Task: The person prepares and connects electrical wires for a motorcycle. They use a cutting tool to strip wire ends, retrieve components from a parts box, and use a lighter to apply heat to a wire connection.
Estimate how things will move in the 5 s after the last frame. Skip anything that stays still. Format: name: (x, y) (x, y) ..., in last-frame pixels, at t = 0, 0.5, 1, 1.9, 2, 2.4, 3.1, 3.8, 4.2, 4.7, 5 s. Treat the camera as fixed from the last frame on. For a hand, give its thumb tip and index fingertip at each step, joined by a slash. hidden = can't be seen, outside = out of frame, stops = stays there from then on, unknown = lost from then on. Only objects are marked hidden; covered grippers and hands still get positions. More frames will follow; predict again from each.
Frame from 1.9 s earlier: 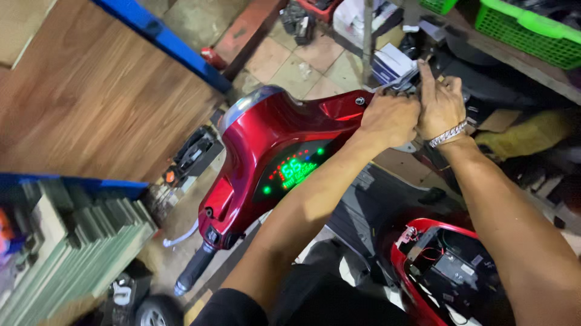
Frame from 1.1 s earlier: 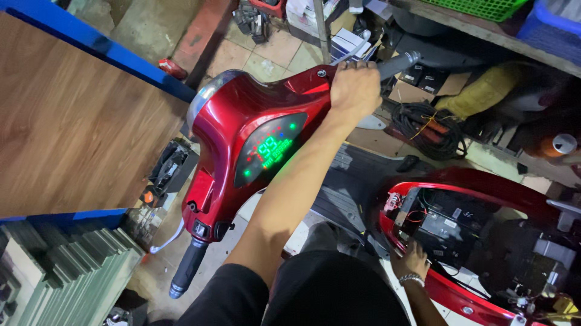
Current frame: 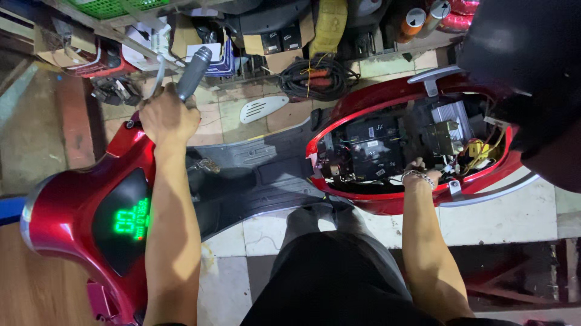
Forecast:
left hand: (192, 104)/(175, 94) (190, 107)/(176, 95) (191, 106)/(176, 96) (189, 108)/(175, 96) (189, 108)/(176, 95) (188, 95)/(171, 81) (353, 197)/(354, 191) (309, 201)/(310, 201) (357, 236)/(350, 234) (297, 196)/(301, 207) (338, 239)/(332, 233)
right hand: (447, 173)/(428, 159) (445, 157)/(442, 162) (387, 167)/(387, 168) (386, 169)/(381, 169) (386, 170)/(382, 170) (387, 170)/(383, 171) (366, 202)/(359, 205) (339, 229)/(340, 232) (356, 247)/(356, 250) (349, 234)/(351, 243) (337, 221)/(339, 226)

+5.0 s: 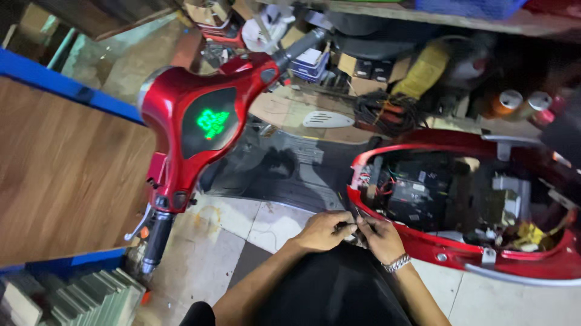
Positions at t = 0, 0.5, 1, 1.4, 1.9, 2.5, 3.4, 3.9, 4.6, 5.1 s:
left hand: (355, 228)/(350, 224) (286, 237)/(279, 234) (219, 230)/(220, 228) (157, 204)/(159, 205) (139, 147)/(142, 144) (141, 70)/(144, 74) (205, 17)/(206, 19) (157, 66)/(159, 69) (203, 96)/(208, 102) (236, 108)/(243, 101)
right hand: (358, 219)/(357, 227) (350, 235)/(355, 234) (262, 230)/(263, 211) (217, 220)/(226, 218) (179, 146)/(186, 149) (157, 82)/(165, 89) (173, 90)/(178, 96) (176, 79)/(182, 85) (206, 120)/(209, 126) (202, 109)/(208, 111)

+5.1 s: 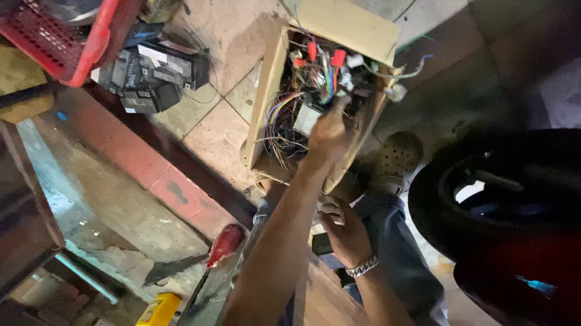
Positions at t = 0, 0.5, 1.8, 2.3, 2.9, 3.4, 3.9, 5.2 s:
silver controller box with colored wires: hidden hidden (328, 144) (375, 159) (352, 182) outside hidden hidden
left hand: (362, 124)/(359, 94) (352, 107)/(359, 95) (313, 162)/(314, 152) (309, 193)/(309, 177) (316, 253)/(319, 245) outside unknown
right hand: (317, 217)/(323, 199) (319, 220)/(323, 202) (320, 219)/(322, 207) (322, 219)/(321, 207) (357, 191)/(347, 186) outside unknown

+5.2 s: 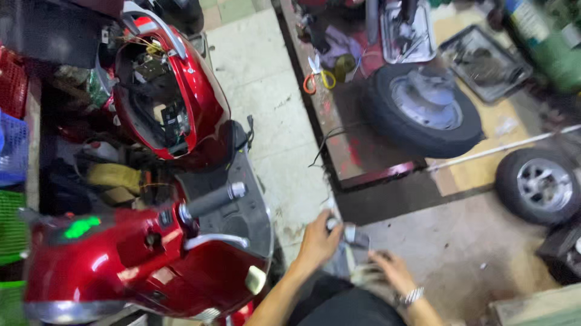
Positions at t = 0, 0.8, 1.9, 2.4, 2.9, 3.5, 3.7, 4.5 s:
silver controller box with colored wires: (354, 237) (283, 73) (300, 73) (338, 95) stops
scissors with orange and yellow handles: (318, 76) (318, 76) (333, 103) (333, 124) (328, 120) (330, 127) (330, 131) (358, 150)
small white connector with short wires: hidden hidden hidden hidden (307, 116) (308, 116) (308, 115) (297, 145)
left hand: (340, 225)/(334, 215) (268, 98)/(268, 102) (298, 84)/(301, 85) (312, 111)/(311, 113) (310, 114)/(312, 118) (310, 116)/(311, 120) (310, 115)/(312, 119) (304, 136)/(304, 140)
right hand: (371, 250)/(368, 253) (318, 101)/(322, 96) (327, 111)/(327, 111) (330, 120)/(331, 132) (322, 117)/(328, 126) (324, 130)/(326, 134) (325, 134)/(326, 138) (352, 150)/(368, 147)

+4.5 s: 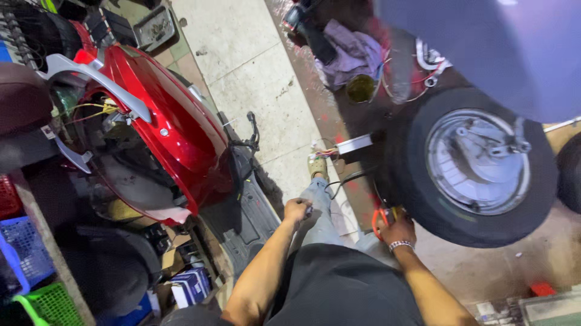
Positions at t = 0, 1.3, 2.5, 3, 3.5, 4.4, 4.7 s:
scissors with orange and yellow handles: (380, 213) (377, 207) (498, 245) outside outside outside outside
small white connector with short wires: (308, 210) (351, 211) (446, 251) outside outside outside outside
left hand: (314, 198)/(315, 200) (345, 200)/(348, 202) (446, 263)/(441, 257) outside outside outside outside
right hand: (374, 216)/(393, 204) (360, 213)/(369, 209) (450, 241)/(458, 233) outside outside outside outside

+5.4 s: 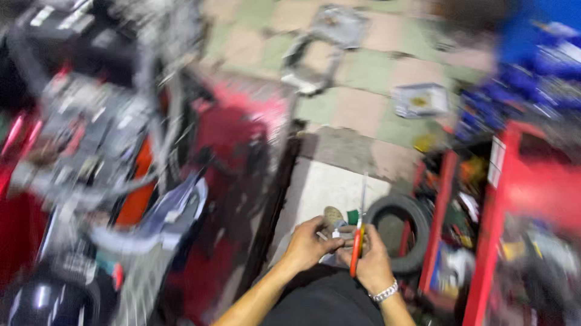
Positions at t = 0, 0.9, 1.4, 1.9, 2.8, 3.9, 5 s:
scissors with orange and yellow handles: (360, 231) (257, 304) outside outside (184, 316) (105, 288) (105, 288)
small white connector with short wires: (336, 235) (268, 312) outside outside outside (84, 320) (56, 295)
left hand: (341, 241)/(331, 229) (275, 324)/(257, 318) outside outside outside outside/(92, 314) (65, 293)/(43, 293)
right hand: (338, 254)/(349, 233) (286, 309)/(269, 291) outside outside (210, 297)/(195, 284) (90, 234)/(85, 236) (51, 239)/(55, 251)

